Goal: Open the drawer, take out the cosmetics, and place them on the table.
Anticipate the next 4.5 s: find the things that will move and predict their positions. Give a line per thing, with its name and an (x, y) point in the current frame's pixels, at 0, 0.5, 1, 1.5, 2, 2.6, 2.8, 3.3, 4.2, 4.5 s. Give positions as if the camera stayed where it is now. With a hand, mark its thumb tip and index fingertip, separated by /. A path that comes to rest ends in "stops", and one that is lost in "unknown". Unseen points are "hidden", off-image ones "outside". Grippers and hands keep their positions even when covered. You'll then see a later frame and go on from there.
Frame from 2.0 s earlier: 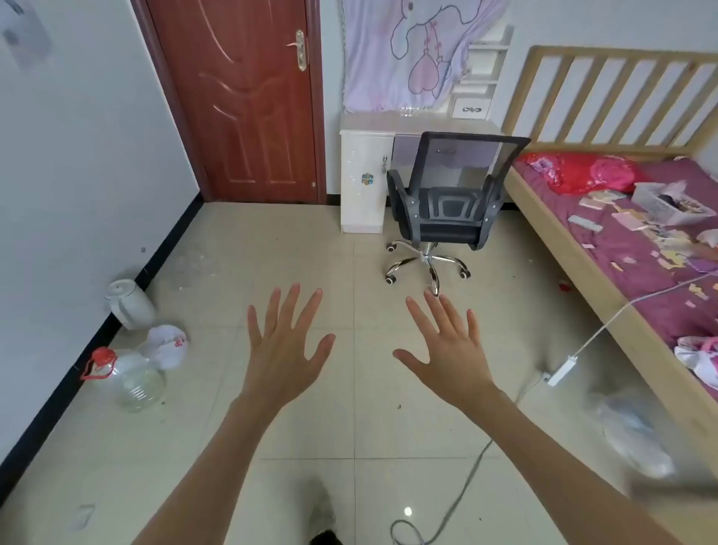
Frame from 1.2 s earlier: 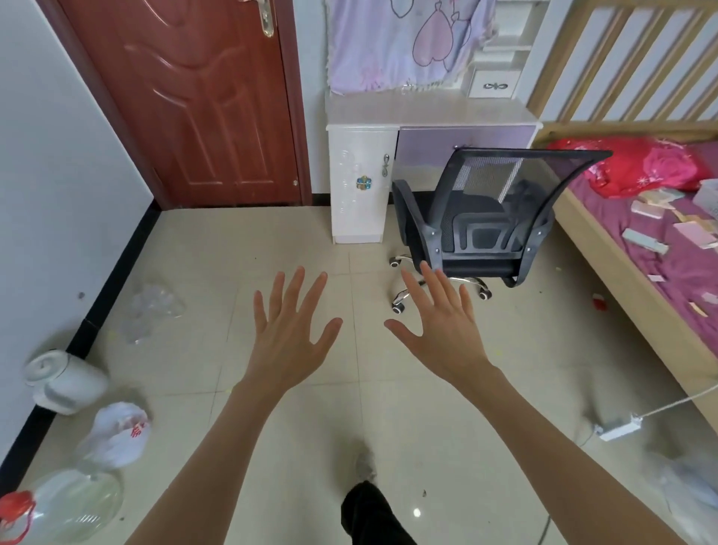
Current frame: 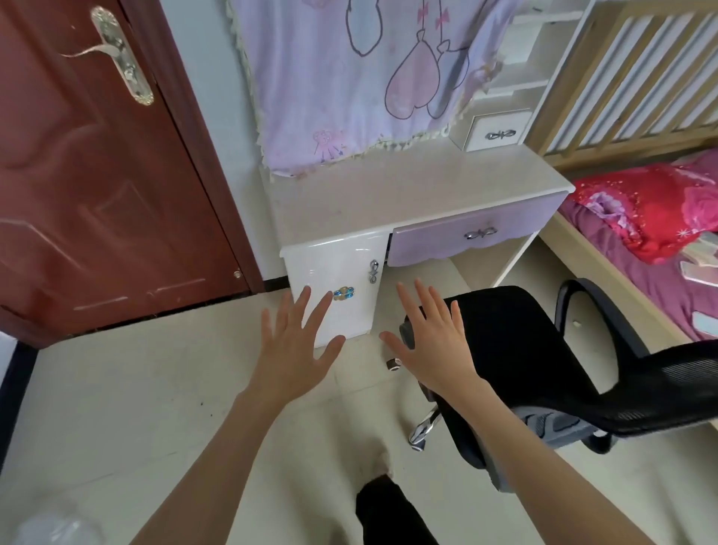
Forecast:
wooden drawer with lilac front: (477, 231) (477, 231) (477, 231) (477, 231) (479, 223) (486, 242) (486, 243) (483, 248) (482, 256) (481, 259)
left hand: (338, 334)/(326, 288) (374, 224)/(372, 197) (406, 201)/(413, 188) (435, 205)/(440, 199) stops
right hand: (381, 328)/(401, 279) (401, 220)/(417, 194) (430, 208)/(447, 192) (469, 226)/(474, 238) (486, 212)/(476, 218) (506, 233)/(491, 246) (509, 238)/(494, 249) (510, 247)/(495, 252) (487, 270)/(492, 272) (487, 270)/(501, 277)

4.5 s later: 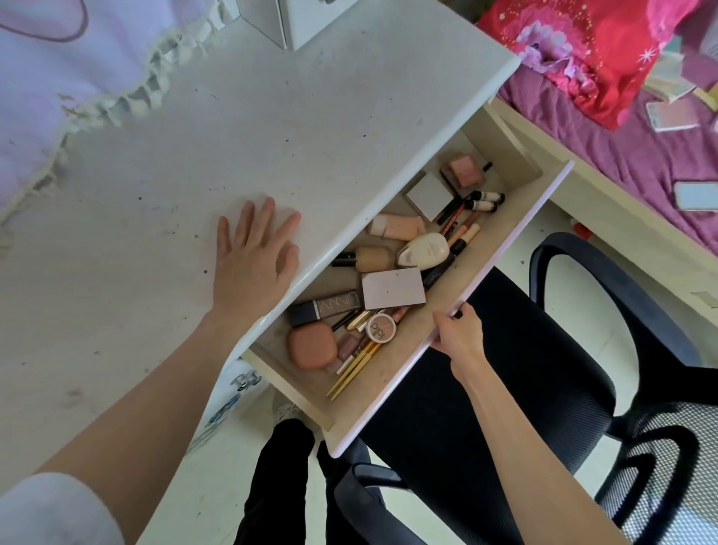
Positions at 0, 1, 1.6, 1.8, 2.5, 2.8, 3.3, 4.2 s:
rectangular palette with pink lid and black base: (393, 288) hidden (401, 271) (405, 271) (339, 228) (256, 216) (231, 192) (221, 218)
square foundation bottle with black cap: (325, 307) (325, 307) (325, 308) (326, 307) (220, 224) (102, 153) (130, 152) (121, 100)
left hand: (290, 245)/(291, 217) (299, 275)/(299, 242) (345, 335)/(343, 293) (338, 316)/(343, 282) (212, 238)/(213, 199) (90, 153)/(107, 155) (124, 133)/(120, 118) (98, 96)/(41, 41)
right hand: (433, 312)/(454, 301) (396, 293)/(387, 273) (406, 283)/(410, 262) (411, 282)/(414, 263) (345, 217)/(354, 197) (263, 200)/(266, 183) (241, 180)/(238, 158) (229, 209)/(224, 185)

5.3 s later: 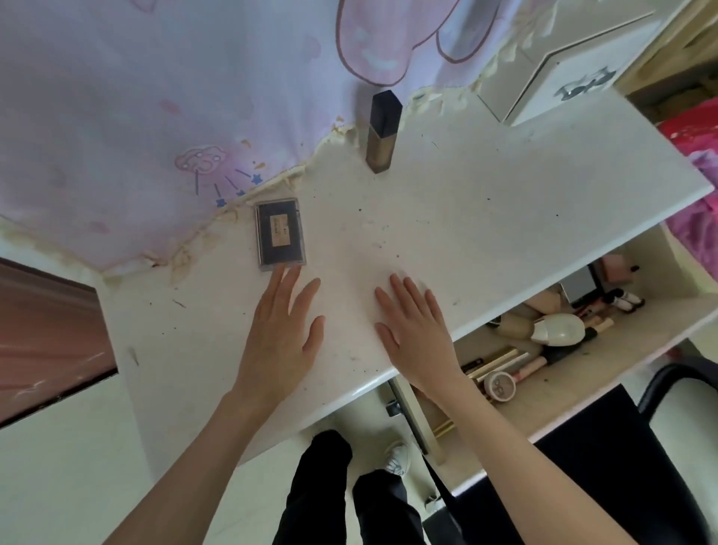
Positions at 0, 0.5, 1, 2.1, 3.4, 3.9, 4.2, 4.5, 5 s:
peach rounded compact: (450, 379) (450, 379) (434, 381) (437, 314) (351, 224) (321, 219) stops
small round white eyeshadow pot: (501, 388) (501, 388) (494, 387) (500, 307) (405, 234) (364, 222) stops
left hand: (317, 316)/(312, 282) (456, 425)/(470, 396) (442, 396)/(446, 360) (436, 306)/(427, 282) (363, 246)/(341, 221) (332, 241)/(309, 226) (320, 252)/(309, 219) (373, 295)/(368, 257) (482, 406)/(482, 378)
right hand: (378, 320)/(378, 284) (518, 386)/(516, 364) (495, 391)/(497, 371) (500, 302)/(509, 290) (401, 252)/(414, 220) (362, 238)/(370, 210) (363, 246)/(377, 208) (421, 300)/(431, 264) (536, 381)/(527, 363)

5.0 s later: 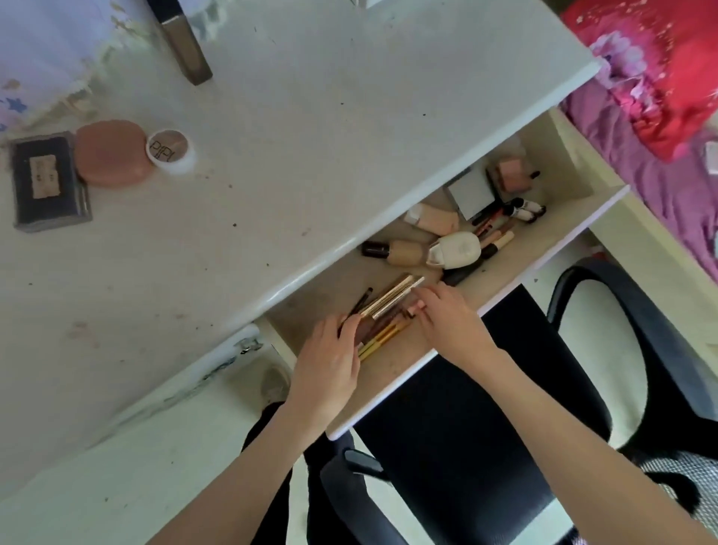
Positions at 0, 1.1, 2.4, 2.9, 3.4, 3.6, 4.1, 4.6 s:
pink lip gloss and black pencil: (359, 315) (362, 341) (369, 124) (377, 53) (383, 62) stops
gold mascara and white pen: (392, 297) (383, 314) (419, 101) (406, 56) stops
left hand: (357, 342)/(358, 312) (364, 330)/(350, 335) (377, 134)/(372, 118) (375, 47)/(371, 46) (386, 55)/(384, 53) (382, 63)/(376, 49) (372, 179)/(373, 148) (371, 341)/(376, 324)
right hand: (418, 306)/(412, 289) (400, 306)/(391, 296) (418, 113)/(421, 110) (410, 46)/(404, 39) (428, 43)/(409, 39) (432, 49)/(420, 40) (432, 185)/(430, 158) (433, 308)/(422, 306)

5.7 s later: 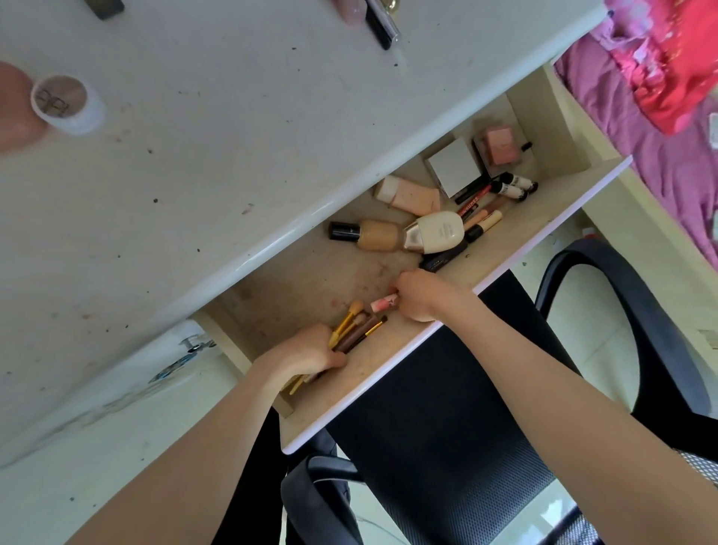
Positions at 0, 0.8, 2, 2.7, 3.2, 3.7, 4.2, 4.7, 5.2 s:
bunch of yellow makeup brushes and brown pencil: (340, 339) (370, 263) outside (315, 5) stops
slim peach lipstick tube: (386, 302) (453, 219) outside outside stops
round beige foundation bottle with black cap: (368, 234) (368, 234) (368, 234) (368, 234) (368, 234) (368, 234) (377, 260) (374, 254) (110, 31)
cream oval bottle with shiny cap: (434, 233) (434, 233) (434, 233) (434, 233) (434, 233) (434, 233) (423, 236) (451, 203) (269, 64)
left hand: (348, 355)/(341, 356) (387, 283)/(390, 286) (323, 10)/(311, 13) (328, 45)/(317, 6) (327, 219)/(331, 175) (329, 276)/(345, 217) (345, 275)/(348, 263) (383, 249)/(375, 229) outside
right hand: (399, 299)/(395, 303) (445, 221)/(433, 235) outside (408, 32)/(415, 16) (435, 214)/(437, 179) (436, 243)/(436, 208) (434, 240)/(434, 208) (443, 198)/(458, 186) (274, 52)/(298, 48)

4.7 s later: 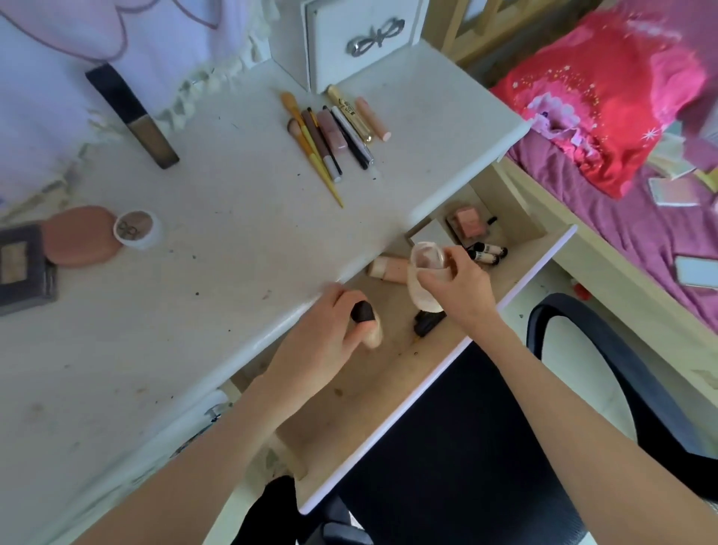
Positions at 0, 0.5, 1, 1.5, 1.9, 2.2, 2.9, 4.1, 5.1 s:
round beige foundation bottle with black cap: (367, 323) (179, 192) (129, 156) (124, 156) (134, 154) stops
cream oval bottle with shiny cap: (426, 275) (281, 196) (194, 145) stops
peach squeeze tube: (389, 269) (389, 269) (389, 269) (389, 269) (389, 269) (389, 269) (389, 269) (395, 327) outside
square white compact with clear lid: (431, 235) (431, 235) (431, 235) (431, 235) (431, 235) (431, 235) (431, 235) (449, 258) (81, 321)
left hand: (373, 319)/(366, 303) (155, 167)/(155, 149) (107, 136)/(111, 123) (110, 138)/(107, 121) (120, 140)/(112, 120) (168, 210)/(150, 168) (396, 326)/(403, 288) (395, 334)/(391, 305) outside
right hand: (419, 272)/(430, 262) (284, 188)/(301, 185) (191, 140)/(211, 133) (185, 154)/(212, 139) (211, 171)/(231, 148) (282, 225)/(293, 186) (459, 298)/(462, 274) (448, 266)/(448, 264) (117, 312)/(97, 318)

